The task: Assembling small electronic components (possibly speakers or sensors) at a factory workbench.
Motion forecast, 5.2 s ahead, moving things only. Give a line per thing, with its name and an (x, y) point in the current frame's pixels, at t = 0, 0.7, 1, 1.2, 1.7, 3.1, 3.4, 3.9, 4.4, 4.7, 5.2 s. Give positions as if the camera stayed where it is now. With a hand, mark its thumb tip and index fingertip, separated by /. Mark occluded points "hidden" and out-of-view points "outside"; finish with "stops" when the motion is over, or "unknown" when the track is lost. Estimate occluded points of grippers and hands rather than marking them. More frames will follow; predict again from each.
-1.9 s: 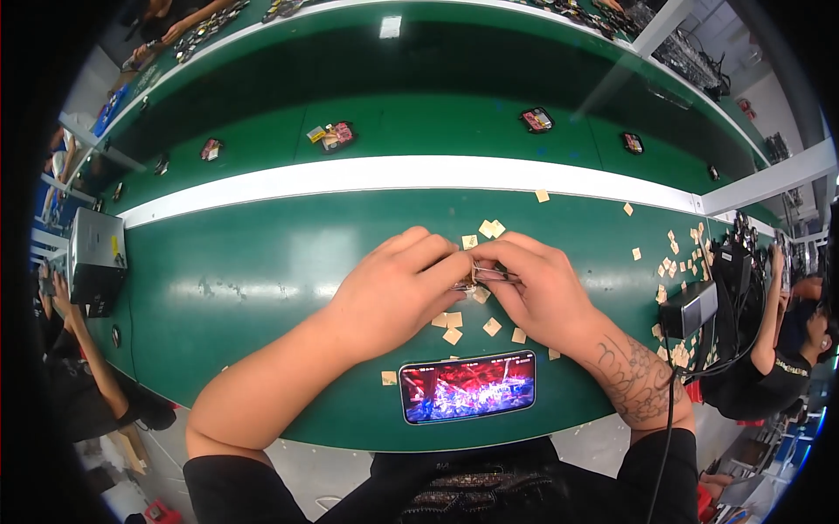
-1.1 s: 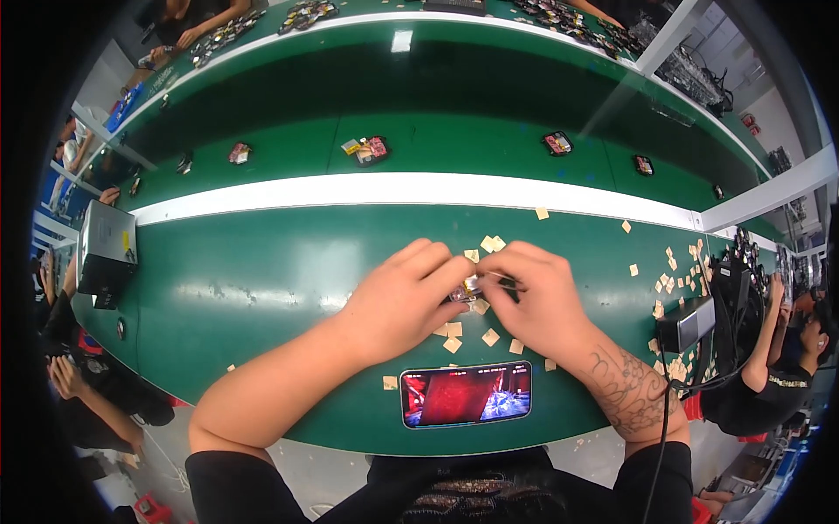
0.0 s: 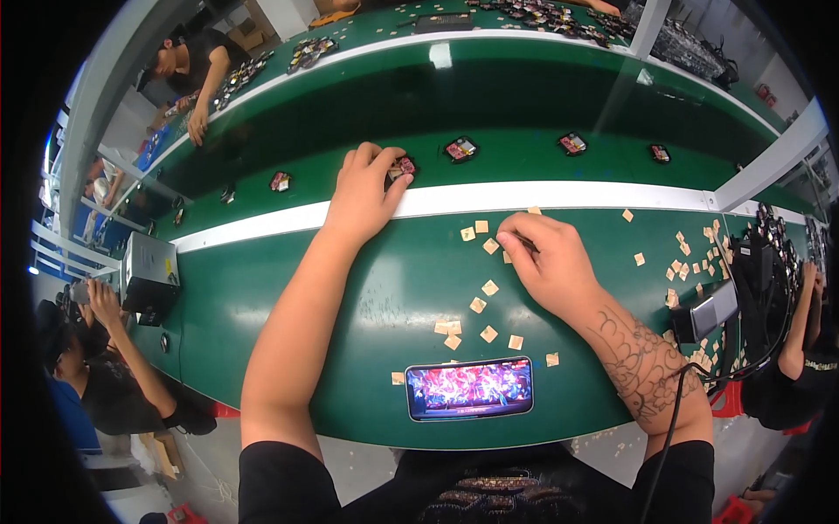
metal tweezers: (523, 242) (527, 220) (482, 259) (476, 289) (477, 285) (513, 280) (507, 281) (502, 286) (504, 286) (501, 286) (492, 281)
small black device with red circuit board: (400, 170) (454, 270) (439, 266) (431, 272) (425, 272) (433, 277) (433, 276) (436, 279) (433, 283) (426, 280) (436, 289)
tan square of adhesive backing paper: hidden hidden hidden hidden hidden (498, 289) (489, 288) (477, 286) (481, 283) (478, 285) (471, 279)
left hand: (404, 180)/(399, 154) (457, 303)/(471, 254) (451, 311)/(468, 250) (454, 303)/(472, 251) (456, 304)/(471, 252) (445, 313)/(460, 293) (442, 313)/(454, 296) (449, 313)/(452, 294) (452, 315)/(456, 287) stops
right hand: (505, 235)/(504, 234) (522, 221)/(510, 206) (498, 264)/(484, 252) (494, 300)/(482, 285) (496, 288)/(483, 279) (497, 291)/(479, 274) (495, 290)/(482, 270) (482, 291)/(473, 274) (484, 295)/(477, 278) (483, 292)/(474, 279) (475, 291)/(474, 284)

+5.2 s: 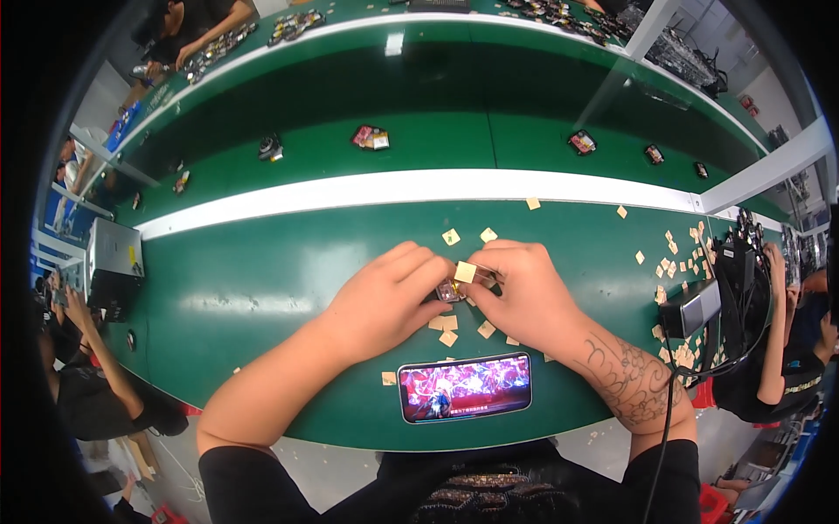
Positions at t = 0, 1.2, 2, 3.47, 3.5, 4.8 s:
metal tweezers: (486, 275) hidden (464, 272) (495, 266) (495, 266) (508, 267)
small black device with red circuit board: (450, 288) (621, 157) stops
small black device with red circuit board: (371, 138) (405, 138) (444, 267) stops
left hand: (440, 312)/(448, 275) (411, 158)/(411, 106) (445, 289)/(457, 231) (445, 296)/(454, 248) (444, 296)/(453, 247) (435, 303)/(451, 284)
right hand: (468, 285)/(467, 277) (500, 220)/(490, 213) (483, 281)/(460, 267) (487, 276)/(475, 259) stops

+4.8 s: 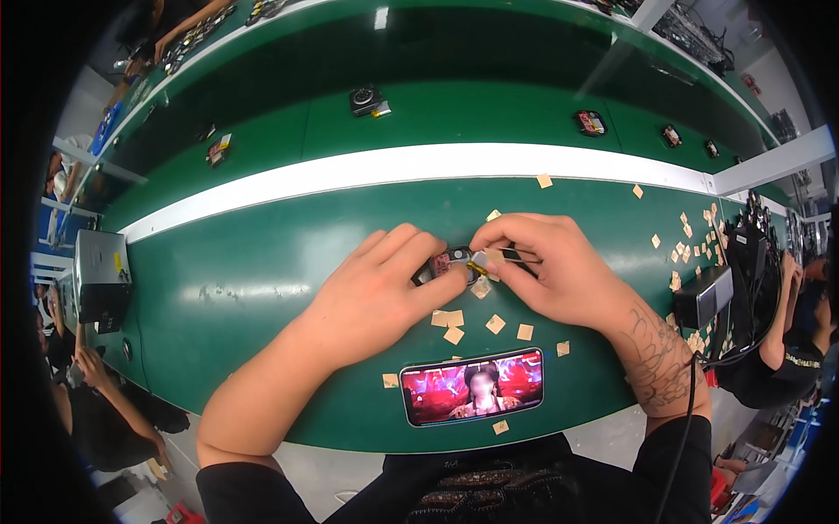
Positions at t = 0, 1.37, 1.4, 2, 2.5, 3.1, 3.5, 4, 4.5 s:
metal tweezers: (516, 255) (503, 267) (503, 267) (495, 268) (474, 266) hidden hidden hidden hidden
small black device with red circuit board: (450, 263) (453, 275) (453, 275) (454, 280) (455, 283) (470, 270) (474, 264) (444, 114) hidden
small black device with red circuit board: (364, 100) (364, 100) (364, 100) (364, 100) (364, 100) (364, 100) (364, 100) (364, 100) (509, 92)
tan square of adhesive backing paper: hidden (481, 258) (482, 258) (475, 260) (455, 268) (493, 206) (485, 199) hidden hidden
left hand: (436, 296)/(453, 275) (442, 298)/(449, 267) (443, 298)/(450, 267) (448, 300)/(454, 266) (450, 297)/(450, 267) (446, 293)/(453, 274) (442, 291)/(443, 277) (429, 134)/(427, 94) (493, 98)/(510, 79)
right hand: (492, 266)/(480, 249) (477, 275)/(470, 257) (477, 274)/(471, 258) (481, 270)/(470, 260) (474, 266)/(466, 261) (506, 220)/(499, 212) (500, 211)/(492, 202) (500, 215)/(500, 217) (520, 182)/(513, 181)

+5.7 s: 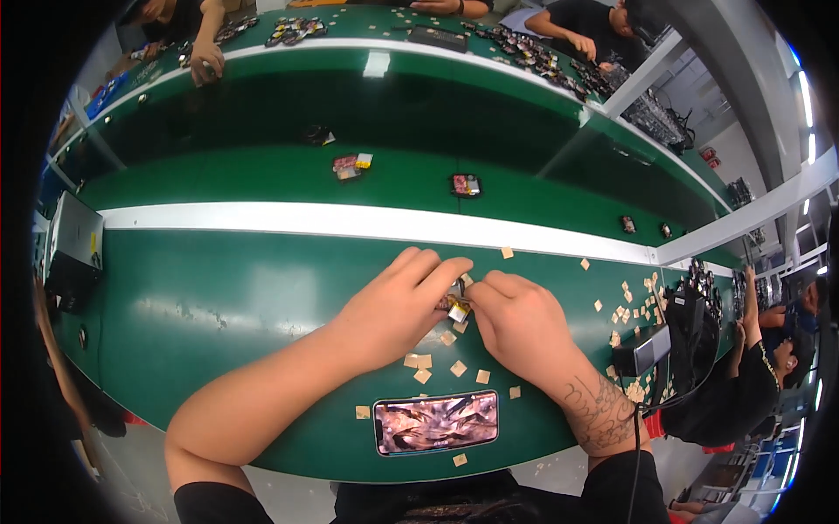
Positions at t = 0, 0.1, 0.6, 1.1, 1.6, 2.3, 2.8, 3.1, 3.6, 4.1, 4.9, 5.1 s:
metal tweezers: (463, 301) (466, 301) (485, 302) (504, 302) (490, 298) (485, 309) (481, 304) (515, 265) (506, 261) (495, 267) (472, 282) (466, 286)
small black device with red circuit board: (454, 300) (456, 293) (433, 301) (452, 307) (450, 302) (449, 312) (449, 309) (455, 307) (400, 195) (379, 139) (482, 149) (482, 149)
small black device with red circuit board: (347, 168) (347, 168) (347, 168) (347, 168) (347, 168) (347, 168) (347, 168) (347, 168) (347, 168) (347, 168) (481, 237) (465, 278)
tan square of adhesive backing paper: hidden hidden hidden (477, 304) (466, 301) (458, 306) (484, 270) (498, 249) (460, 238) (460, 238) hidden hidden
left hand: (439, 314)/(465, 263) (441, 309)/(467, 264) (433, 325)/(447, 280) (438, 331)/(447, 313) (435, 327)/(448, 312) (440, 332)/(452, 298) (440, 328)/(447, 296) (436, 332)/(448, 313) (387, 211)/(379, 202) (367, 151)/(365, 144) (454, 263)/(465, 213) (436, 310)/(438, 256)
right hand: (477, 306)/(475, 299) (477, 298)/(478, 293) (455, 329)/(443, 313) (479, 313)/(471, 296) (479, 304)/(470, 287) (464, 316)/(459, 300) (465, 303)/(462, 298) (494, 263)/(492, 257) (489, 250)/(490, 256) (480, 262)/(481, 265) (495, 254)/(488, 243) (476, 295)/(466, 284)

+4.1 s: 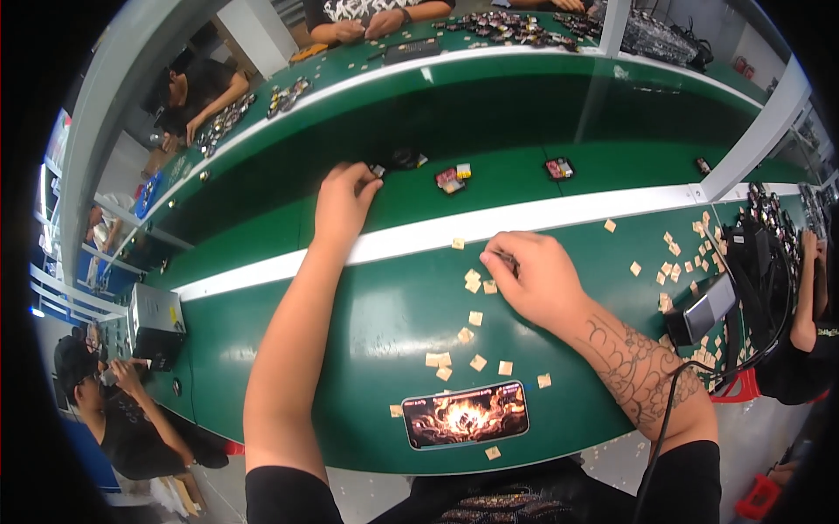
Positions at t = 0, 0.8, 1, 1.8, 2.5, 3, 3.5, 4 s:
metal tweezers: (506, 259) (484, 280) (479, 285) hidden hidden hidden (503, 293) (498, 295)
small black device with red circuit board: (375, 172) (436, 156) stops
small black device with red circuit board: (451, 179) (458, 244) (467, 285) (485, 300) (464, 299) (453, 304) (486, 311) (482, 312)
left hand: (374, 184)/(370, 178) (470, 265)/(465, 215) (459, 313)/(446, 263) (461, 325)/(457, 281) (450, 327)/(452, 305) (445, 328)/(447, 310) (462, 328)/(462, 301) (463, 328)/(462, 294)
right hand: (487, 258)/(494, 261) (499, 247)/(489, 239) (490, 292)/(477, 283) (476, 288)/(464, 258) (473, 305)/(468, 289) (475, 306)/(466, 288) (484, 305)/(479, 290) (482, 309)/(474, 290)

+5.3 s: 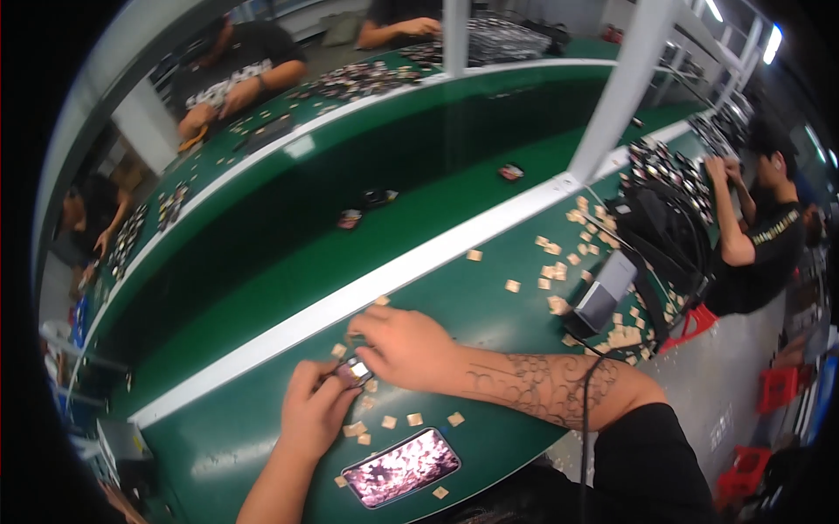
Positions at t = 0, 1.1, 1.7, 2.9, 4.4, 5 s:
metal tweezers: hidden hidden hidden (357, 376) (392, 368) (366, 378)
small black device with red circuit board: (353, 372) hidden (311, 269) stops
small black device with red circuit board: (376, 198) (359, 185) (320, 305) (353, 372) (360, 376) (360, 380)
left hand: (355, 393)/(345, 383) (356, 198)/(361, 172) (321, 326)/(322, 286) (342, 400)/(326, 360) (342, 413)/(348, 394) (346, 412)/(350, 387)
right hand: (359, 350)/(357, 335) (329, 370)/(338, 357) (352, 396)/(341, 389) (374, 378)/(360, 371) (378, 379)/(358, 370) (373, 386)/(351, 373)

